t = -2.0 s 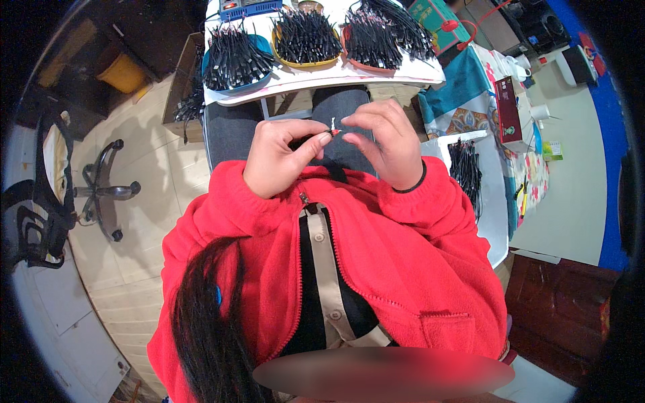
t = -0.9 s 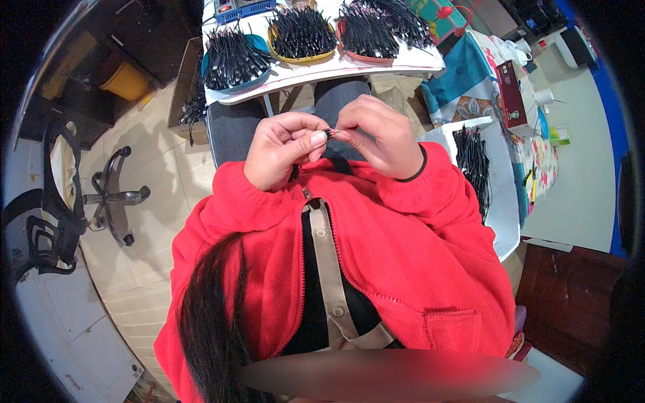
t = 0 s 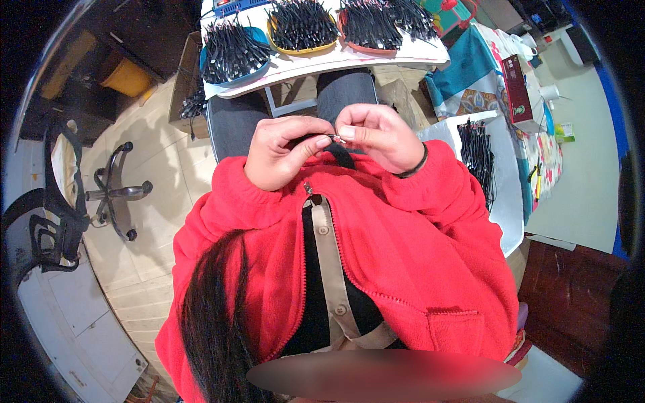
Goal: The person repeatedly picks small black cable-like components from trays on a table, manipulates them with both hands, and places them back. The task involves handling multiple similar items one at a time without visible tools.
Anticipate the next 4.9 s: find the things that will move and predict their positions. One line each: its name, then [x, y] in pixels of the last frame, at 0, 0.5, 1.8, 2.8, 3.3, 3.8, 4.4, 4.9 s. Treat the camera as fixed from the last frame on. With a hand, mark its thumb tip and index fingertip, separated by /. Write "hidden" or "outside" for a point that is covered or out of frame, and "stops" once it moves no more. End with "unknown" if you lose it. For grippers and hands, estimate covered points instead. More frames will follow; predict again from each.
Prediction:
black multi-lead cable bundle: [331, 138] [329, 137] [317, 74] outside [304, 2] outside outside outside
left hand: [326, 140]/[330, 132] [323, 139]/[330, 132] [309, 77]/[320, 71] outside [303, 1]/[300, 1] outside outside outside
right hand: [342, 132]/[339, 135] [343, 140]/[347, 127] [328, 76]/[331, 66] [314, 81]/[308, 88] stops

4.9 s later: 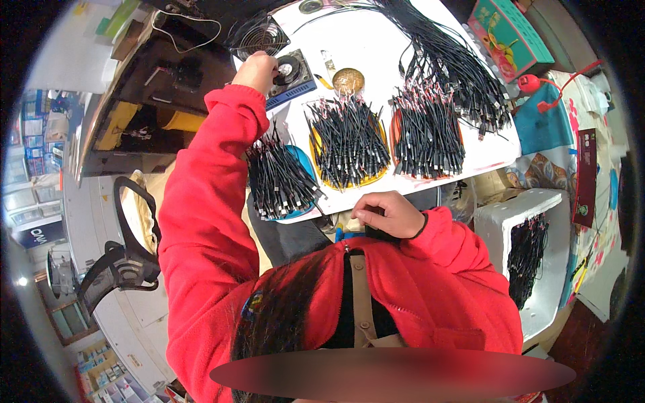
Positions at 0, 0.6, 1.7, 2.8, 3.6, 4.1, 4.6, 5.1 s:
black multi-lead cable bundle: [275, 71] [297, 140] [530, 246] hidden hidden hidden hidden hidden
short black connector cable: hidden hidden hidden hidden [322, 173] [330, 207] [333, 238] [325, 231]
left hand: [273, 72]/[273, 69] [292, 147]/[289, 143] [286, 208]/[288, 198] [258, 201]/[259, 196] [264, 211]/[266, 204] [295, 220]/[310, 213] [310, 236]/[324, 228] [315, 231]/[322, 225]
right hand: [359, 215]/[356, 217] [357, 225]/[353, 206] [534, 240]/[539, 243] [295, 151]/[309, 147] [324, 180]/[342, 176] [342, 221]/[354, 219] [344, 236]/[345, 229] [324, 225]/[322, 217]

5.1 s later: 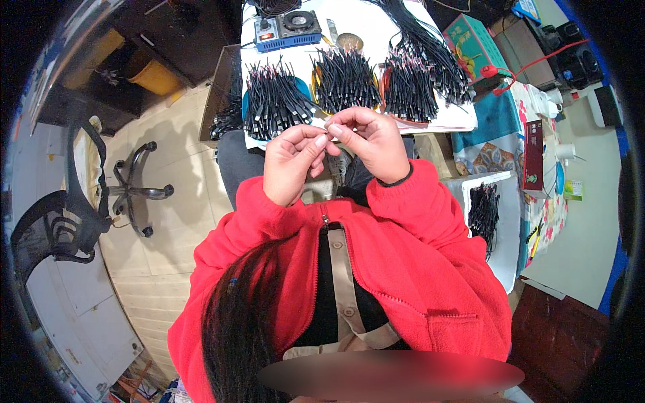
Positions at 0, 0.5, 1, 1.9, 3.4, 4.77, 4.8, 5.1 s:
short black connector cable: [331, 139] [324, 131] [310, 132] [293, 120] [328, 146] [351, 159] [351, 156] [345, 138]
short black connector cable: hidden hidden hidden [346, 68] [339, 136] [353, 154] [353, 151] [347, 136]
left hand: [322, 138]/[327, 134] [316, 133]/[322, 130] [300, 134]/[304, 128] [286, 128]/[293, 124] [331, 130]/[334, 119] [348, 152]/[355, 142] [347, 150]/[354, 141] [344, 139]/[351, 136]
right hand: [334, 129]/[330, 125] [329, 124]/[326, 121] [317, 111]/[318, 110] [345, 67]/[352, 71] [338, 139]/[335, 135] [363, 132]/[355, 136] [365, 129]/[357, 132] [417, 80]/[424, 83]

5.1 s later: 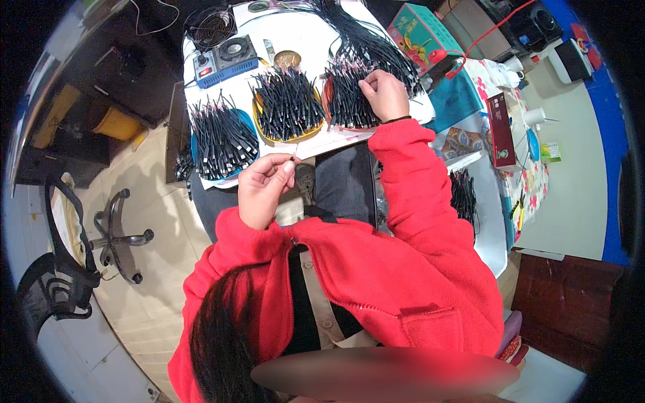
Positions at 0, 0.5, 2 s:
short black connector cable: [291, 163] [280, 157] [300, 224]
short black connector cable: [293, 160] [282, 153] [302, 221]
short black connector cable: [364, 88] [358, 98] [310, 223]
left hand: [290, 165]/[297, 159] [279, 152]/[286, 146] [300, 211]/[308, 199]
right hand: [361, 83]/[370, 84] [353, 91]/[355, 92] [317, 204]/[312, 197]

